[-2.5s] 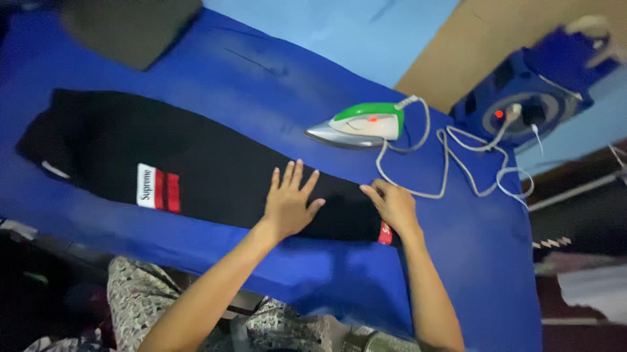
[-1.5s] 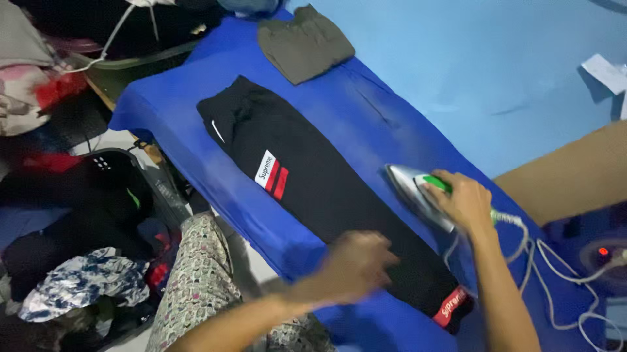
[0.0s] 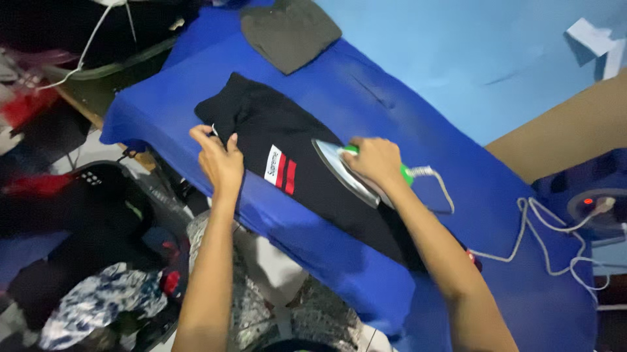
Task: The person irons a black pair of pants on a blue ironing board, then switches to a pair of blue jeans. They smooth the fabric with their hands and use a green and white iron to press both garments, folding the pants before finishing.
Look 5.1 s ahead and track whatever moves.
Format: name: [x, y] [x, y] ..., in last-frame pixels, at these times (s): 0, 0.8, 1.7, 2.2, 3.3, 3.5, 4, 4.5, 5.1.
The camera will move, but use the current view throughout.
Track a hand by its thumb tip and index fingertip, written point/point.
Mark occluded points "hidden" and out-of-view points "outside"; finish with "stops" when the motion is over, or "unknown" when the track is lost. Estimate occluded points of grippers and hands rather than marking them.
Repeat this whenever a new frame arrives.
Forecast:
black Supreme pants: [309, 171] [320, 182] [314, 170] [312, 168] [317, 167] stops
green and white iron: [358, 173] [313, 136] [431, 213] [417, 223] [364, 220] [405, 244] [339, 200] [357, 187] [370, 193]
left hand: [235, 135]/[210, 128] [239, 126]/[193, 107] [230, 133]/[194, 110] [228, 135]/[193, 111] [233, 125]/[196, 103] [235, 124]/[197, 102] [278, 140]/[263, 118] [277, 135]/[274, 125] [281, 139]/[273, 127]
right hand: [345, 154]/[353, 145] [299, 118]/[309, 111] [432, 244]/[420, 230] [431, 257]/[421, 243] [345, 209]/[352, 187] [379, 231]/[390, 216] [311, 183]/[324, 164] [334, 169]/[350, 160] [351, 175]/[363, 166]

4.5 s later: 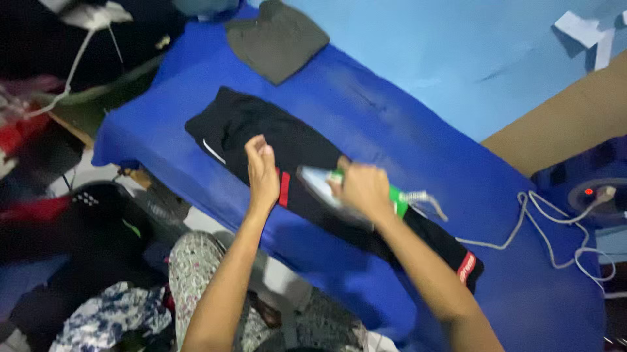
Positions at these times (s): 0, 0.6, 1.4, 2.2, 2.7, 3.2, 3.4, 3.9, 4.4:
black Supreme pants: [309, 161] [309, 161] [309, 161] [309, 161] [319, 184] [354, 196] [375, 224] [337, 181] [325, 185]
green and white iron: [351, 198] [365, 201] [426, 211] [456, 167] stops
left hand: [266, 151]/[262, 140] [270, 154]/[261, 142] [428, 312]/[435, 303] [442, 293]/[443, 254] [456, 301]/[463, 253] [444, 291]/[444, 231] [468, 309]/[470, 250] [398, 251]/[367, 229] [373, 234]/[359, 230]
right hand: [327, 181]/[342, 170] [344, 185]/[355, 174] [435, 240]/[423, 225] [452, 208]/[461, 199] [457, 251]/[461, 240] [497, 254]/[501, 231] [546, 248]/[531, 230] [357, 100]/[355, 115] [315, 151]/[320, 151]

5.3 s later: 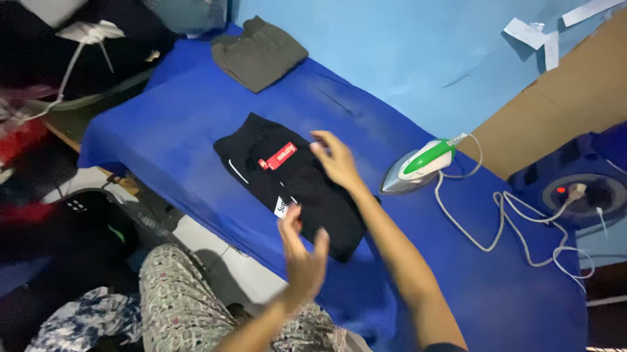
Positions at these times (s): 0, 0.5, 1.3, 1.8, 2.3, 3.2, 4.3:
black Supreme pants: [299, 188] [299, 188] [310, 183] [304, 185] [306, 183] [312, 182] [304, 177]
green and white iron: [419, 166] [419, 166] [385, 226] [364, 222] [378, 214] [376, 179] [354, 212]
left hand: [322, 231]/[299, 207] [319, 170]/[305, 150] [310, 155]/[300, 157] [311, 155]/[300, 151] [312, 155]/[299, 154] [306, 151]/[294, 145] [330, 153]/[312, 152]
right hand: [315, 147]/[316, 134] [358, 224]/[374, 192] [370, 210]/[384, 196] [341, 196]/[350, 189] [359, 189]/[371, 183] [357, 159]/[368, 153] [334, 200]/[348, 189]

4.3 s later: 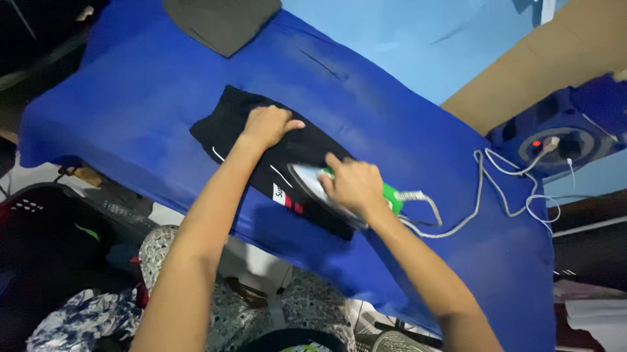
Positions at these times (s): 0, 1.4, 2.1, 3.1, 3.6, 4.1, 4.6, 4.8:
black Supreme pants: [284, 161] [283, 183] [283, 183] [283, 183] [283, 183] [329, 210] [321, 226] [310, 211]
green and white iron: [343, 194] [360, 189] [348, 211] [373, 189] [433, 207] stops
left hand: [305, 126]/[285, 126] [265, 194]/[280, 171] [276, 127]/[262, 127] [273, 136]/[269, 123] [313, 236]/[306, 180] [296, 260]/[293, 224] [293, 227]/[295, 216] [290, 225]/[296, 218]
right hand: [320, 182]/[332, 168] [327, 176]/[333, 158] [320, 195]/[334, 183] [358, 160]/[369, 151] [365, 213]/[344, 200] [389, 218]/[374, 208] [298, 161]/[294, 155] [331, 151]/[332, 119]

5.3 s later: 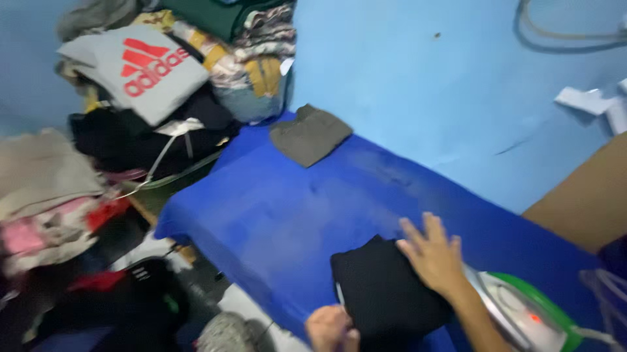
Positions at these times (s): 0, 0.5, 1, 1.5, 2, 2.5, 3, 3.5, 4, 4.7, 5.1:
black Supreme pants: [390, 291] [390, 291] [390, 291] [390, 291] [390, 291] [376, 292] [401, 261] [392, 283] [386, 284] [379, 285] [376, 277]
green and white iron: [524, 313] [523, 304] [407, 294] [410, 297] [448, 329] [431, 280] [515, 309] [507, 314] [401, 250] [415, 274] [432, 281]
left hand: [352, 312]/[342, 297] [400, 271]/[377, 239] [342, 254]/[337, 256] [338, 256]/[334, 255] [337, 260]/[334, 259] [365, 247]/[348, 246] [410, 255]/[398, 232] [377, 332]/[378, 316] [359, 315]/[365, 310] [359, 229]/[345, 238] [349, 223]/[346, 235]
right hand: [402, 246]/[406, 220] [499, 269]/[518, 266] [398, 273]/[405, 263] [403, 276]/[413, 267] [431, 299]/[438, 295] [414, 247]/[425, 244] [495, 269]/[507, 268] [478, 277]/[491, 276] [377, 233]/[387, 227] [397, 275]/[399, 258] [412, 280]/[413, 265]

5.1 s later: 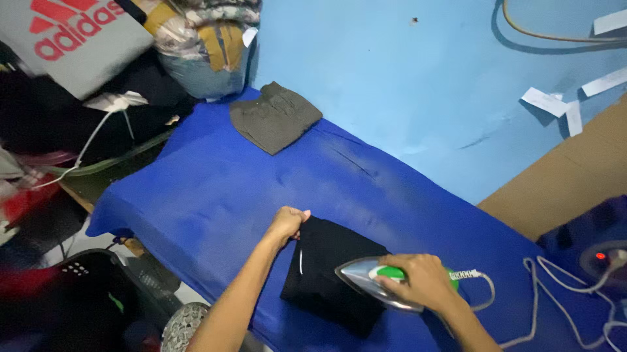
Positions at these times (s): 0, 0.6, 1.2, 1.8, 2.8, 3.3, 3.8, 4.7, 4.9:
black Supreme pants: [335, 274] [334, 273] [339, 270] [339, 280] [285, 94] [273, 116] stops
green and white iron: [394, 282] [392, 272] [440, 309] [470, 290] stops
left hand: [309, 213]/[305, 225] [312, 212]/[307, 222] [310, 210]/[303, 217] [323, 272]/[318, 269] [278, 113]/[289, 109] [273, 131]/[262, 130] [264, 146]/[259, 130] outside outside
right hand: [373, 279]/[374, 261] [372, 240]/[384, 230] [421, 269]/[433, 268] [346, 335]/[357, 275] [339, 303]/[338, 285] [324, 306]/[335, 273] [332, 309]/[338, 275] [332, 291]/[337, 262] [335, 295]/[340, 266]

